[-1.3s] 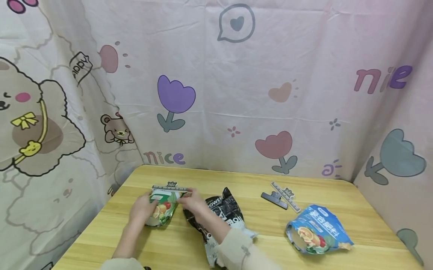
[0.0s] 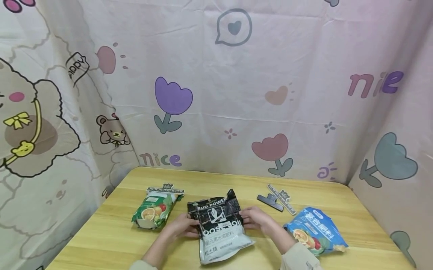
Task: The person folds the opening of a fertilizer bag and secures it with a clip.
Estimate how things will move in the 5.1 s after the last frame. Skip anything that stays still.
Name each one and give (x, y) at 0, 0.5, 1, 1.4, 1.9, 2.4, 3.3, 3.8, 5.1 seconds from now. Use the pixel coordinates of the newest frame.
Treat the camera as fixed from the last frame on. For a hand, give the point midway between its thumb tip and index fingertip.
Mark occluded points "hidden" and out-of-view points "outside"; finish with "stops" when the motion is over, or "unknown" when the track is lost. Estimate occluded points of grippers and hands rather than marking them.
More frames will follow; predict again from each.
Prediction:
black and white fertilizer bag: (219, 227) (220, 226) (224, 222) (225, 212) (227, 204) (227, 203) (229, 205) (228, 205) (228, 208)
left hand: (193, 226) (196, 223) (199, 213) (201, 203) (203, 195) (205, 196) (208, 192) (208, 192) (203, 184)
right hand: (235, 218) (233, 215) (238, 210) (243, 203) (247, 200) (249, 206) (250, 201) (249, 199) (235, 203)

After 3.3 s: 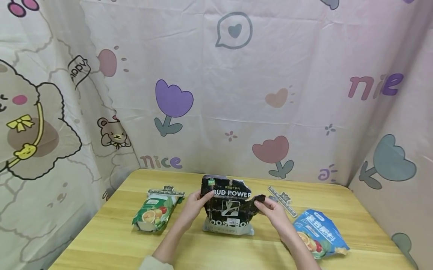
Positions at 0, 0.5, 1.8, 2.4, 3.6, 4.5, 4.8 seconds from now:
black and white fertilizer bag: (229, 207) (229, 207) (228, 211) (229, 217) stops
left hand: (209, 194) (209, 194) (204, 186) (221, 206) (219, 212) stops
right hand: (250, 204) (250, 201) (236, 205) (232, 209) stops

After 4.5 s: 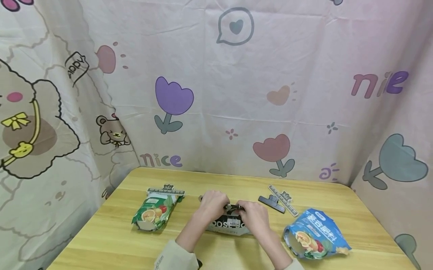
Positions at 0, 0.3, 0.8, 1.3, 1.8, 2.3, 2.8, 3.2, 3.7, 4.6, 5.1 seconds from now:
left hand: (220, 213) (220, 213) (221, 213) (221, 213) (221, 214) (221, 214) (229, 209) (228, 208) (220, 205) (208, 205) (213, 213)
right hand: (232, 212) (232, 212) (232, 212) (232, 212) (232, 212) (232, 212) (230, 209) (232, 208) (237, 209) (245, 209) (237, 212)

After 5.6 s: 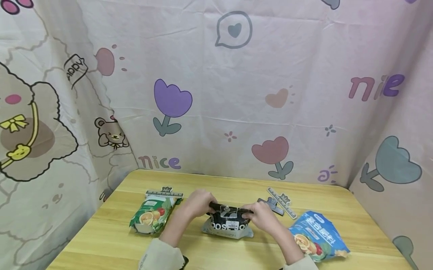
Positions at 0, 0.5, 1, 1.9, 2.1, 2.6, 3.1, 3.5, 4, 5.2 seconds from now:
left hand: (212, 214) (211, 209) (220, 210) (222, 205) (220, 205) (213, 203) (207, 202) (212, 203) (218, 208) (218, 211)
right hand: (236, 217) (233, 211) (227, 209) (229, 207) (233, 208) (239, 207) (243, 207) (239, 206) (226, 209) (230, 212)

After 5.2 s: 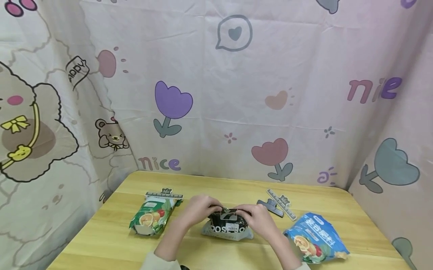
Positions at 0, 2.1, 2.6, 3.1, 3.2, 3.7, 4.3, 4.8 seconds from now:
piano-key patterned clip: (281, 203) (281, 203) (285, 201) (287, 200) (287, 197) (273, 178) (253, 177) (242, 190)
left hand: (218, 212) (206, 216) (206, 216) (207, 214) (207, 214) (205, 209) (206, 206) (206, 205)

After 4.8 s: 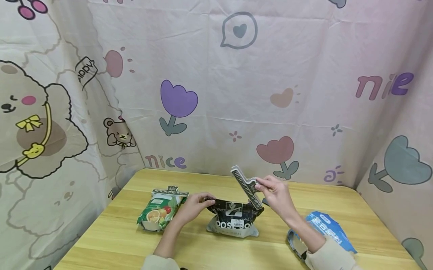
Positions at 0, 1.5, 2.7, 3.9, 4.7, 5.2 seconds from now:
piano-key patterned clip: (247, 187) (232, 201) (235, 201) (233, 191) (229, 193) (230, 194)
left hand: (211, 202) (209, 203) (209, 202) (216, 213) (210, 210) (212, 211)
right hand: (251, 185) (228, 202) (249, 212) (246, 210) (241, 217) (242, 219)

